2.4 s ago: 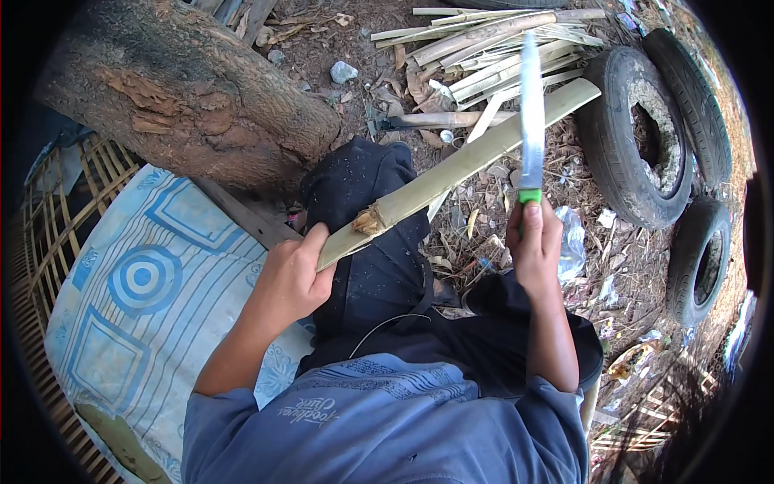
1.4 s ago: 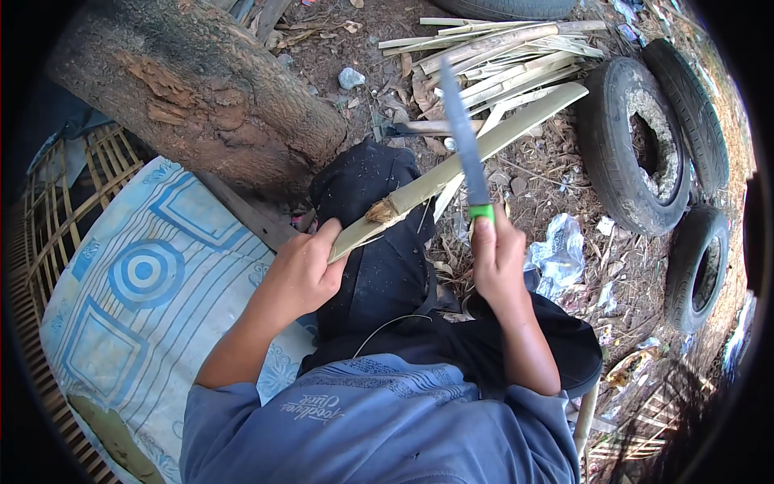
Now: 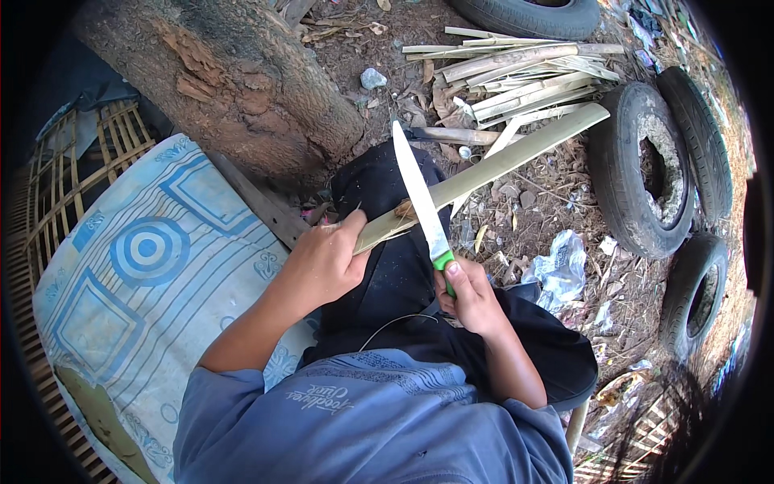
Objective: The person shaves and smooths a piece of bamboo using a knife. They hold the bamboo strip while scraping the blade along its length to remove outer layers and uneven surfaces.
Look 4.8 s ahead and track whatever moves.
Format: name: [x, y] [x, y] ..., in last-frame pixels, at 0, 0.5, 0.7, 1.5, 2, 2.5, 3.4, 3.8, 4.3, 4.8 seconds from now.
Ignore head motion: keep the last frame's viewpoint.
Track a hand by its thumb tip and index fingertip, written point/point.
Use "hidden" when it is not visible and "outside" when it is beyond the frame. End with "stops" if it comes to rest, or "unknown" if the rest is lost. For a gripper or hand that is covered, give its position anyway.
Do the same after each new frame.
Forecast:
green-handled knife: [423, 206] [444, 197] [500, 170] [495, 148] [543, 139] [491, 143] [517, 151] [421, 174] [498, 134] [547, 108]
wide bamboo strip with a knot: [457, 186] [462, 183] [456, 186] [459, 173] [463, 174] [464, 168] [460, 166] [456, 168] [453, 159] [438, 148]
left hand: [365, 243]/[353, 237] [364, 240]/[355, 237] [368, 238]/[356, 239] [367, 228]/[342, 251] [374, 227]/[346, 250] [373, 228]/[345, 251] [373, 227]/[347, 252] stops
right hand: [449, 260]/[445, 286] [465, 252]/[454, 268] [487, 232]/[479, 243] [500, 206]/[491, 215] [518, 201]/[501, 212] [488, 206]/[475, 229] [478, 215]/[482, 217] [451, 203]/[479, 204] [523, 167]/[547, 173] [546, 161]/[564, 175]

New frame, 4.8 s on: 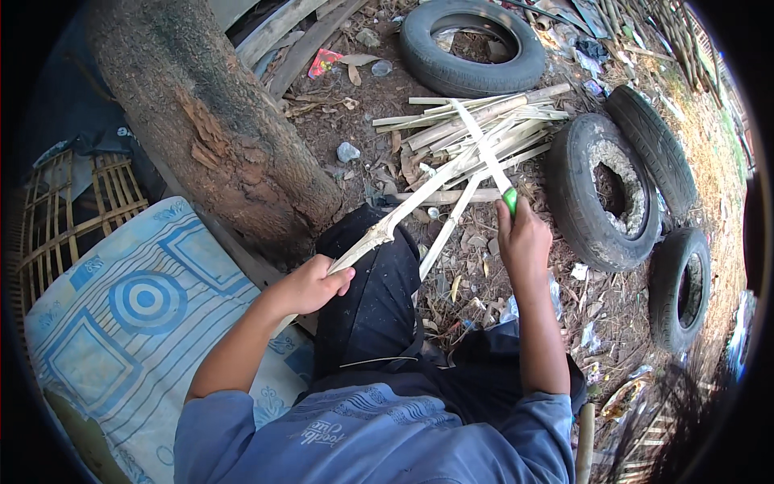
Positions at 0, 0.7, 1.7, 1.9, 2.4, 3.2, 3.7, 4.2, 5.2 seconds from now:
green-handled knife: [491, 161] [640, 189] [523, 169] [591, 166] [515, 152] [514, 167] [511, 160] [497, 171] [478, 188]
wide bamboo strip with a knot: [405, 208] [382, 223] [394, 232] [407, 233] [411, 240] [416, 242] [412, 240] [412, 237] [415, 233]
left hand: [356, 274]/[339, 294] [341, 284]/[330, 302] [354, 289]/[334, 295] [355, 292]/[337, 294] [352, 294]/[336, 291] [349, 294]/[334, 290] [349, 294]/[332, 291] [349, 293]/[333, 290] [353, 289]/[335, 288]
right hand: [496, 205]/[513, 214] [629, 204]/[629, 222] [527, 191]/[535, 210] [575, 195]/[567, 214] [520, 196]/[513, 215] [527, 206]/[520, 231] [513, 213]/[504, 229] [494, 227]/[484, 243] [476, 240]/[472, 248]

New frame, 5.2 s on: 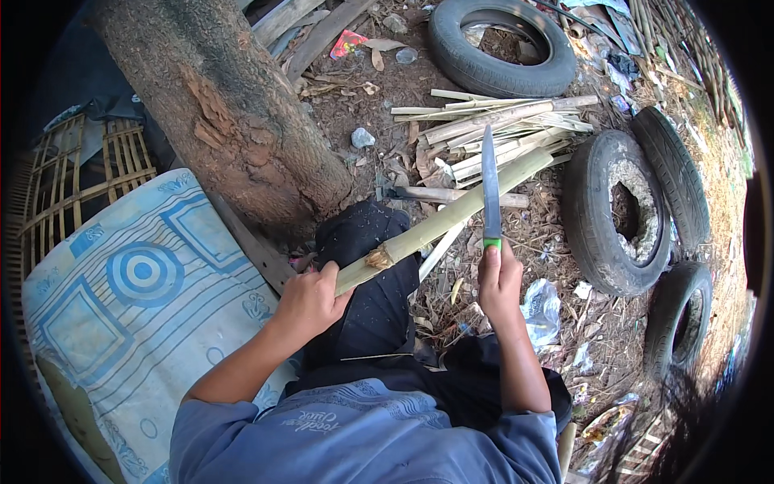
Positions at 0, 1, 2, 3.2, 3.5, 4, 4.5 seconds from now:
green-handled knife: [491, 196] [413, 231] [397, 230] [420, 228] [364, 264] [476, 216] [543, 274]
wide bamboo strip with a knot: [420, 235] [421, 230] [422, 229] [423, 226] [422, 226] [408, 224] [495, 235]
left hand: [348, 286]/[330, 283] [354, 280]/[333, 284] [360, 281]/[338, 287] [359, 279]/[336, 284] [359, 279]/[337, 282] [354, 286]/[336, 290] [442, 318]/[419, 305]
right hand: [482, 251]/[477, 258] [432, 273]/[431, 274] [414, 275]/[411, 292] [414, 286]/[410, 305] [407, 292]/[403, 306] [442, 276]/[446, 281] [469, 318]/[493, 305]

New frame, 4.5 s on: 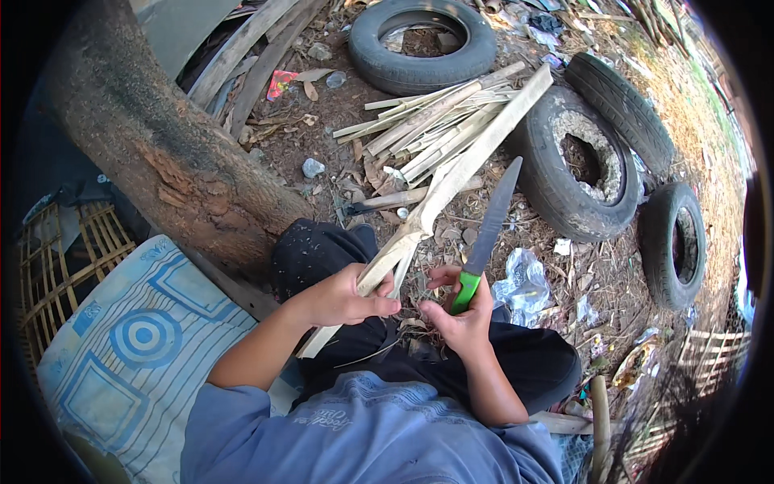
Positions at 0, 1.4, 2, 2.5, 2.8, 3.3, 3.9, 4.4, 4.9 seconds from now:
green-handled knife: [487, 236] [425, 148] [425, 140] [511, 82] [449, 136] [373, 172] [356, 234] [546, 142] [352, 259]
wide bamboo strip with a knot: [426, 214] [360, 252] [358, 245] [359, 240] [354, 240] [353, 248] [360, 249] [346, 247] [355, 249]
left hand: [397, 300]/[377, 296] [332, 310]/[327, 338] [328, 306]/[323, 335] [327, 306]/[322, 332] [325, 307]/[321, 335] [333, 313]/[329, 339] [332, 311]/[326, 338] [315, 311]/[314, 340] [323, 312]/[320, 340]
right hand: [428, 296]/[449, 279] [441, 175]/[469, 185] [446, 162]/[475, 172] [513, 108]/[530, 132] [463, 168]/[483, 189] [410, 179]/[437, 190] [393, 238]/[416, 239] [541, 156]/[545, 180] [376, 266]/[406, 256]

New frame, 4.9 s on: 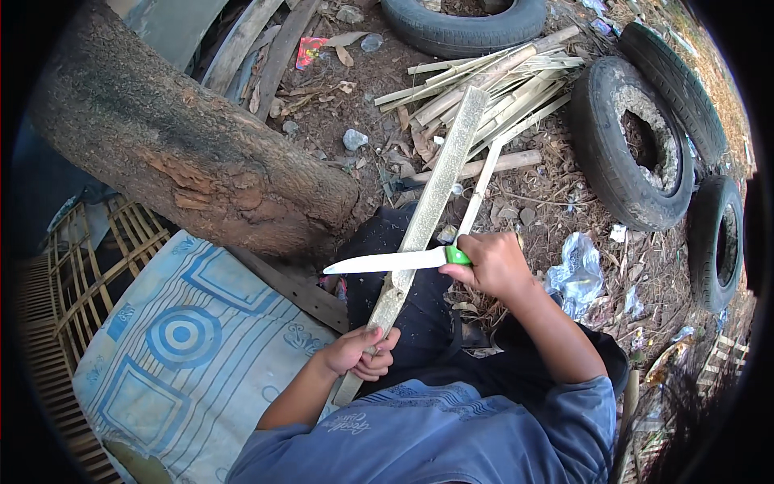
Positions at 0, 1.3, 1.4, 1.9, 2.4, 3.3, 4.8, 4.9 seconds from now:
green-handled knife: [409, 260] [406, 239] [407, 229] [640, 154] [384, 260] [396, 246] [487, 153] [486, 140]
wide bamboo strip with a knot: [412, 248] [403, 251] [399, 246] [385, 247] [393, 250] [396, 253] [408, 267] [407, 264]
left hand: [377, 323]/[373, 350] [382, 324]/[375, 347] [381, 323]/[374, 344] [365, 327]/[360, 349] [358, 328]/[355, 349] [365, 337]/[363, 357] [357, 342]/[356, 365] [357, 340]/[357, 364]
right hand: [437, 270]/[470, 255] [435, 246]/[466, 225] [438, 236]/[470, 213] [641, 173]/[638, 200] [416, 271]/[451, 252] [434, 247]/[468, 225] [486, 208]/[490, 209] [478, 212]/[487, 215]

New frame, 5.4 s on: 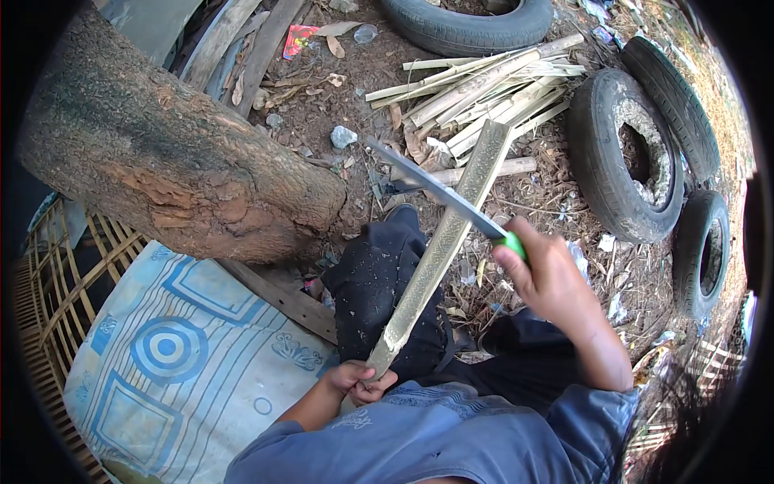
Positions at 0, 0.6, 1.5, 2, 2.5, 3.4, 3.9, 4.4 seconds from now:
green-handled knife: [457, 203] [490, 225] [415, 318] [550, 143] [406, 323] [693, 199] [395, 298] [686, 188]
wide bamboo strip with a knot: [422, 283] [440, 300] [438, 290] [429, 302] [420, 297] [412, 284] [408, 278] [401, 283]
left hand: [365, 367]/[365, 386] [377, 371]/[372, 387] [379, 366]/[375, 384] [383, 372]/[378, 387] [385, 369]/[379, 383] [380, 360]/[375, 376] [383, 364]/[377, 378] [373, 362]/[368, 378]
right hand: [496, 248]/[511, 245] [505, 277]/[506, 283] [462, 332]/[484, 318] [559, 185]/[564, 202] [432, 335]/[464, 323] [687, 212]/[668, 229] [426, 305]/[458, 288] [674, 209]/[657, 223]

